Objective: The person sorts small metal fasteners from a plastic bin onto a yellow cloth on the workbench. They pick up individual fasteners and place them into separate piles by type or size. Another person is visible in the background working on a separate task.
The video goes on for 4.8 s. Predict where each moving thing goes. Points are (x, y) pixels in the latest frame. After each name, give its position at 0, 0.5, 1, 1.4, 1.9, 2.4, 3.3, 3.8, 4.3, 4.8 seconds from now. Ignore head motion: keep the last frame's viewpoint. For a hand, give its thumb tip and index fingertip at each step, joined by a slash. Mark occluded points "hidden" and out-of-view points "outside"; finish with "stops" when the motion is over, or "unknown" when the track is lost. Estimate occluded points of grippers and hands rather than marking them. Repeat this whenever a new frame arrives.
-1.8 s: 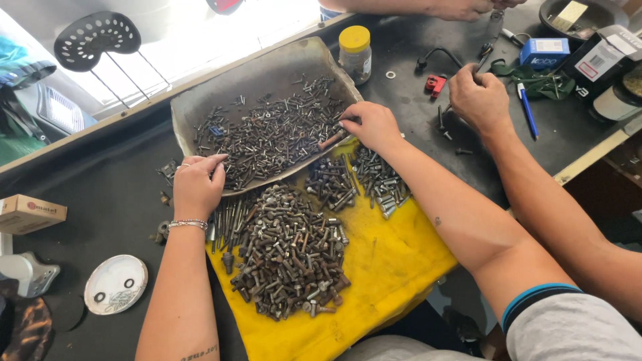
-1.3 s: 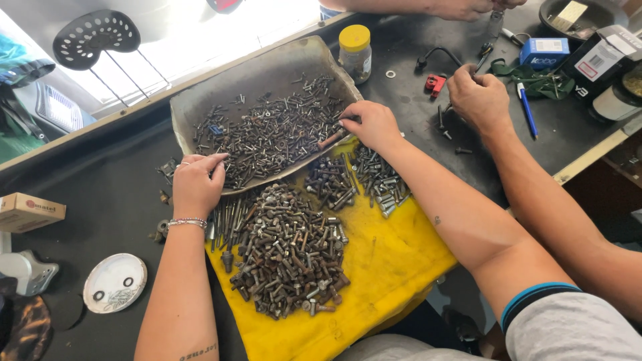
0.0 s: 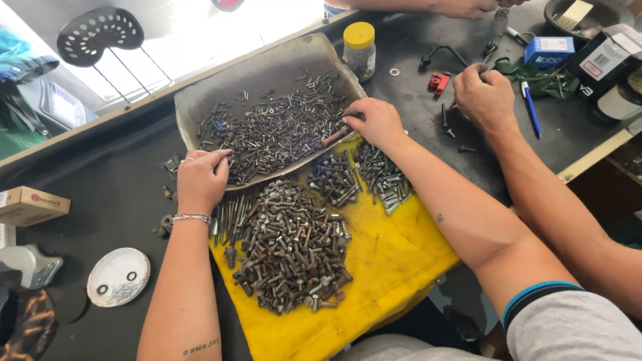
right hand: (346, 118)/(346, 112) (346, 118)/(347, 112) (345, 118)/(345, 112) (345, 116)/(345, 112) (346, 116)/(344, 111) (346, 117)/(345, 112) (347, 118)/(346, 113) (346, 117)/(345, 112) (347, 116)/(348, 112) (362, 89)/(363, 86)

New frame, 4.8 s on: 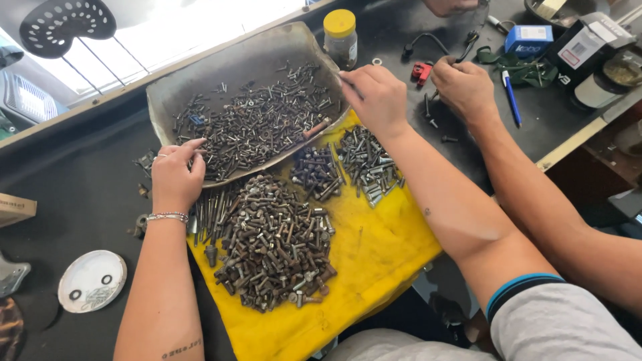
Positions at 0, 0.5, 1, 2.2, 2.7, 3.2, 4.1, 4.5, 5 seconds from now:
right hand: (343, 79)/(343, 76) (331, 93)/(330, 90) (296, 151)/(298, 151) (297, 154)/(298, 153) (319, 111)/(322, 107) (305, 138)/(309, 138) (304, 145)/(305, 141) stops

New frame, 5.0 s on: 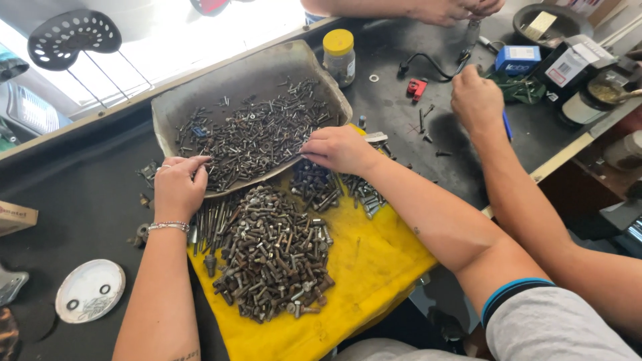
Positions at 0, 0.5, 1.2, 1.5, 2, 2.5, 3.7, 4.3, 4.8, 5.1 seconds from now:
right hand: (303, 154)/(304, 151) (367, 79)/(368, 79) (349, 87)/(350, 85) (318, 132)/(319, 128) (315, 137)/(319, 133) (304, 138)/(299, 135) (297, 109)/(299, 109) (296, 119)/(301, 118) (306, 102)/(315, 106) (282, 131)/(285, 128)

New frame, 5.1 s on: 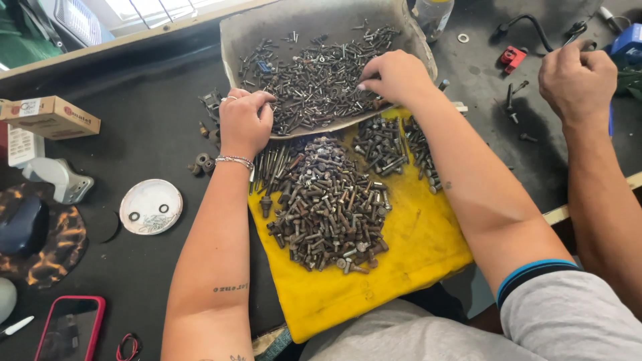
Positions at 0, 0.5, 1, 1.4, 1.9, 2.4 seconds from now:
right hand: (361, 84)/(363, 81) (377, 73)/(381, 79) (366, 70)/(367, 67) (369, 68)/(371, 68) (378, 55)/(377, 54) (363, 58)/(362, 56)

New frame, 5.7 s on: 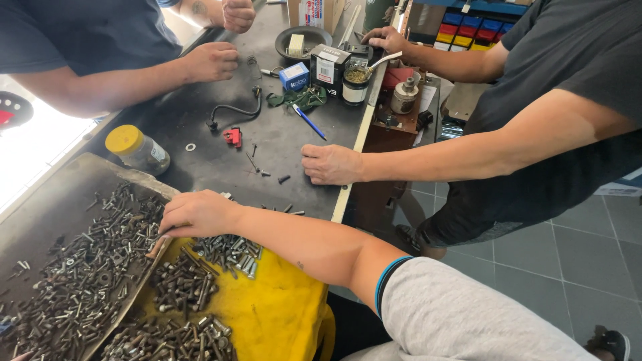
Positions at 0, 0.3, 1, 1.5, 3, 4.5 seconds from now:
small thin metal screw: hidden hidden (141, 253) (135, 266) (145, 271) (146, 274)
right hand: (163, 234)/(159, 230) (162, 238)/(159, 234) (153, 248)/(149, 247) (145, 259)/(140, 261) (158, 266)/(153, 262) (160, 267)/(154, 264)

